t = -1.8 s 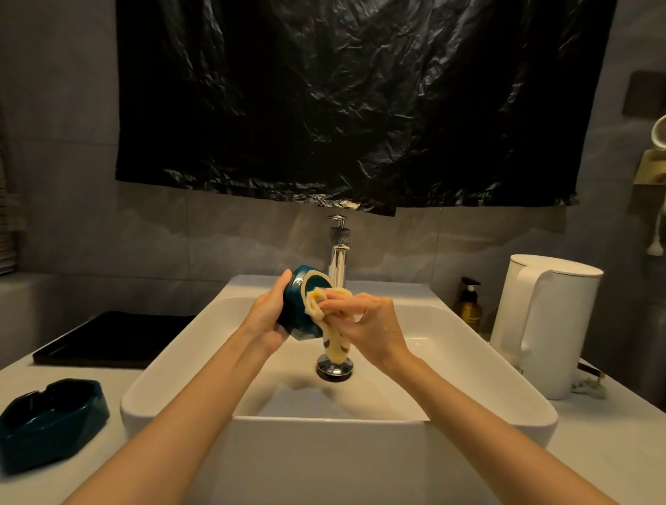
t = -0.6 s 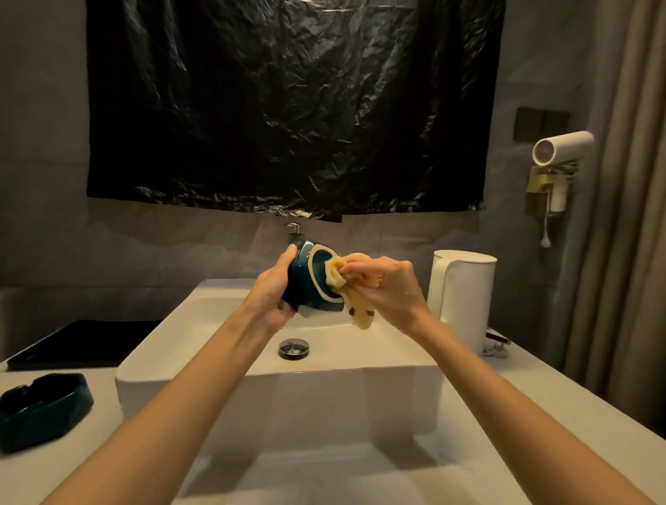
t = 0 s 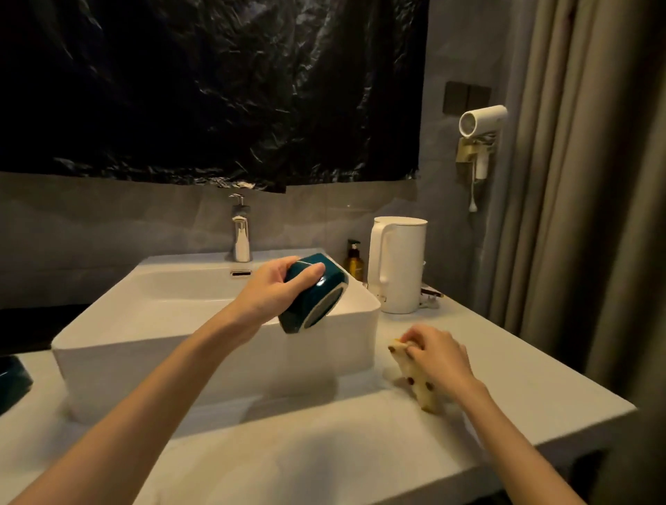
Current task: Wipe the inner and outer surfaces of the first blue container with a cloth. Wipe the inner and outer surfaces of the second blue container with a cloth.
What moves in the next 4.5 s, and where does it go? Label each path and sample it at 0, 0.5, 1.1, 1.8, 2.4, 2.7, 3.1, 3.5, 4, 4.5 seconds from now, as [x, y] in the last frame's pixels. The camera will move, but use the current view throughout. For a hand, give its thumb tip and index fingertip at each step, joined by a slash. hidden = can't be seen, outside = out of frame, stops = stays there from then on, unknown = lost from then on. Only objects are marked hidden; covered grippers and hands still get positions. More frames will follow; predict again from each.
dark teal faceted ceramic container: [312, 293] [300, 326] [56, 373] outside outside outside stops
dark teal faceted ceramic container: [10, 382] [10, 382] [10, 382] [10, 382] [10, 382] [10, 382] outside outside outside [176, 271]
left hand: [321, 263]/[327, 270] [313, 349]/[292, 345] [50, 419]/[39, 380] outside outside outside outside outside outside [148, 264]/[148, 240]
right hand: [404, 339]/[399, 337] [329, 335]/[317, 284] [96, 391]/[86, 374] outside outside outside outside outside outside [186, 270]/[183, 269]

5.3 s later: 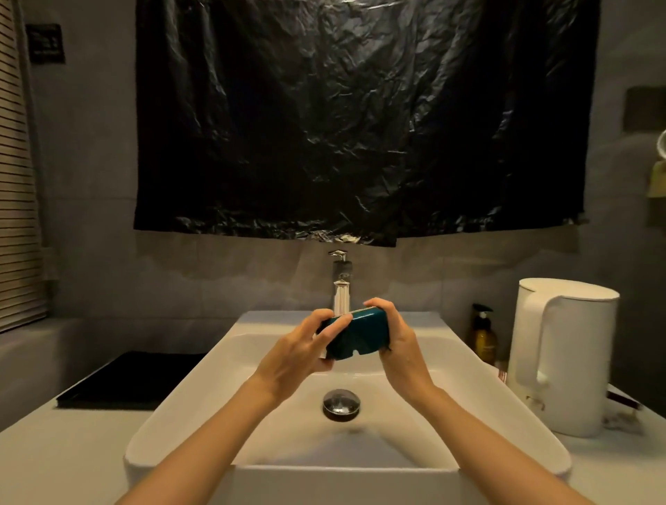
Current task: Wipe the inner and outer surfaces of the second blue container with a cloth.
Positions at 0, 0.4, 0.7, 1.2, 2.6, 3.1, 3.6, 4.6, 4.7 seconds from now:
dark teal faceted ceramic container: [356, 333] [358, 346] [357, 355] [343, 332] [403, 391] [393, 395] [385, 392] [381, 379] [381, 379]
yellow spotted cloth: hidden hidden hidden hidden outside outside [415, 415] [385, 370] [389, 376]
left hand: [330, 363]/[345, 313] [347, 353]/[348, 306] [340, 347]/[345, 338] [334, 326]/[331, 327] [394, 376]/[393, 367] [383, 378]/[379, 367] [385, 370]/[385, 352] [370, 360]/[366, 341] [369, 359]/[366, 342]
right hand: [364, 330]/[363, 307] [382, 339]/[373, 327] [380, 332]/[372, 331] [371, 310]/[364, 302] outside [597, 484]/[589, 460] [392, 362]/[400, 356] [386, 388]/[360, 383] [389, 398]/[362, 397]

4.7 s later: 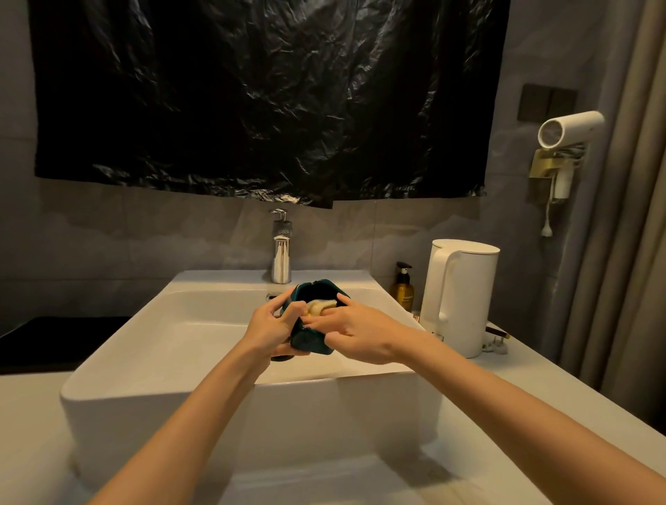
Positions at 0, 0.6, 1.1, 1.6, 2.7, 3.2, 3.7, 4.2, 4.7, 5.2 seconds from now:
yellow spotted cloth: [322, 309] [322, 320] [321, 311] [329, 311] [321, 331] [318, 318] [316, 340] [318, 344] [308, 349] [318, 324]
left hand: [305, 301]/[303, 288] [300, 302]/[295, 286] [306, 304]/[304, 286] [310, 313]/[306, 286] [299, 301]/[293, 287] [302, 306]/[299, 291] [297, 305]/[290, 286] [300, 304]/[292, 277] [297, 305]/[289, 279] [295, 306]/[290, 284]
right hand: [321, 328]/[298, 331] [335, 345]/[317, 316] [327, 344]/[298, 329] [375, 355]/[348, 332] [327, 351]/[296, 311] [322, 356]/[296, 310] [315, 347]/[294, 327] [320, 350]/[299, 323] [305, 351]/[295, 330] [333, 344]/[315, 324]

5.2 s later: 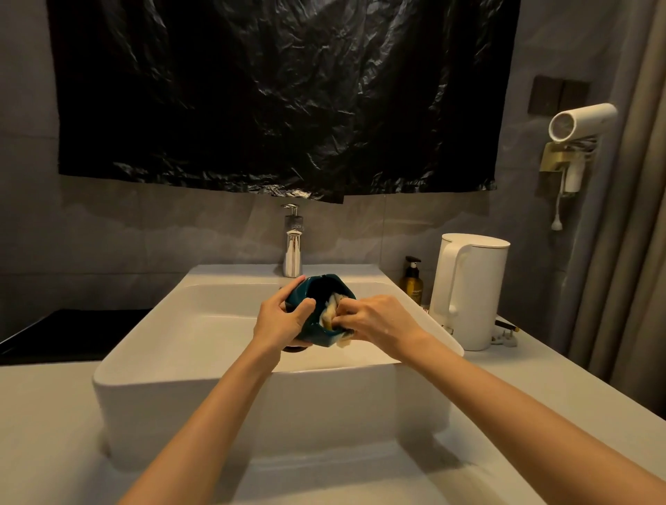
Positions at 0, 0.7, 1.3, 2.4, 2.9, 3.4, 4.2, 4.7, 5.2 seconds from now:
dark teal faceted ceramic container: [321, 309] [305, 301] [317, 301] [316, 306] [318, 309] [316, 315] [313, 311] [312, 318] [305, 307]
yellow spotted cloth: [333, 315] [384, 279] [342, 321] [334, 338] [336, 338] [333, 343] [327, 338] [329, 333] [322, 338]
left hand: [310, 299]/[305, 277] [295, 292]/[284, 270] [310, 295]/[302, 264] [312, 300]/[303, 267] [312, 299]/[303, 273] [310, 298]/[302, 274] [310, 301]/[292, 273] [307, 303]/[290, 281] [307, 301]/[284, 278]
right hand: [347, 335]/[329, 316] [393, 255]/[392, 276] [327, 307]/[328, 302] [332, 309]/[328, 306] [336, 297]/[336, 295] [333, 308]/[332, 303] [333, 300]/[332, 303] [328, 319]/[320, 310] [327, 306]/[320, 305]

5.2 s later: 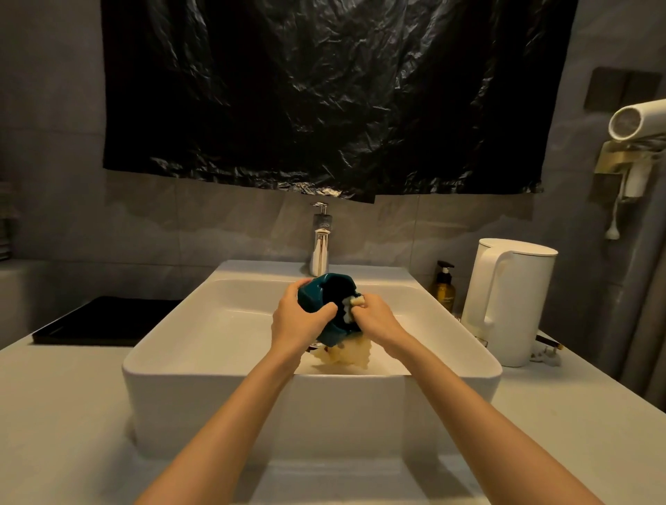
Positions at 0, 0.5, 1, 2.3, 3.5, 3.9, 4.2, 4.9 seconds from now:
dark teal faceted ceramic container: [330, 308] [334, 321] [342, 319] [338, 328] [334, 323] [337, 324] stops
yellow spotted cloth: [347, 342] [356, 334] [363, 340] [356, 322] [362, 291] [357, 305] [357, 310] [358, 312]
left hand: [332, 302]/[310, 278] [333, 309]/[325, 286] [348, 296]/[331, 277] [333, 306]/[330, 286] [325, 303]/[325, 290] [329, 302]/[325, 283] [333, 304]/[328, 283] [339, 302]/[331, 279]
right hand: [353, 309]/[346, 307] [353, 323]/[343, 307] [357, 307]/[349, 304] [342, 312]/[340, 307] [361, 262]/[373, 245] [348, 300]/[342, 291] [355, 316]/[355, 314] [352, 308]/[351, 313]

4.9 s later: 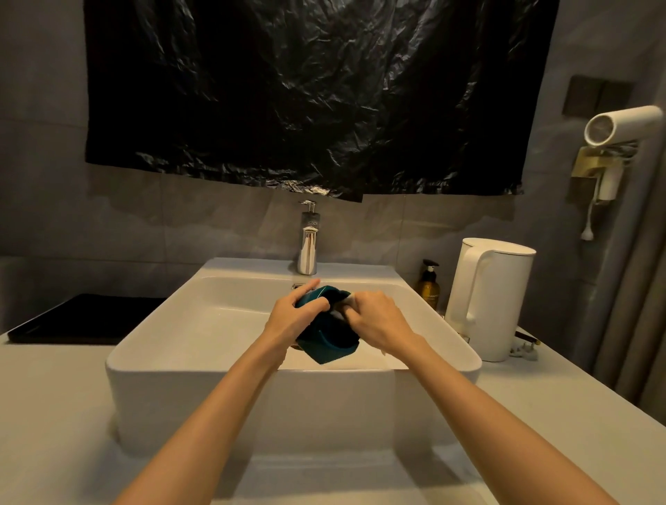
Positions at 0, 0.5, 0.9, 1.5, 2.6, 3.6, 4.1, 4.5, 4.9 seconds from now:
dark teal faceted ceramic container: [327, 324] [330, 315] [334, 324] [339, 330] [328, 300] [311, 290] [300, 294] stops
yellow spotted cloth: [344, 308] [353, 300] [357, 310] [350, 308] [365, 331] [341, 268] [314, 266] [301, 273] [314, 268]
left hand: [326, 298]/[319, 276] [327, 309]/[323, 278] [332, 316]/[327, 286] [337, 313]/[329, 285] [316, 298]/[312, 267] [302, 287]/[300, 268] [286, 288]/[286, 273] stops
right hand: [338, 304]/[337, 309] [342, 300]/[347, 300] [344, 308]/[349, 304] [349, 305]/[354, 301] [344, 300]/[343, 307] [335, 260]/[337, 261] [315, 273]/[305, 257] [312, 275]/[294, 263] [327, 273]/[306, 262]

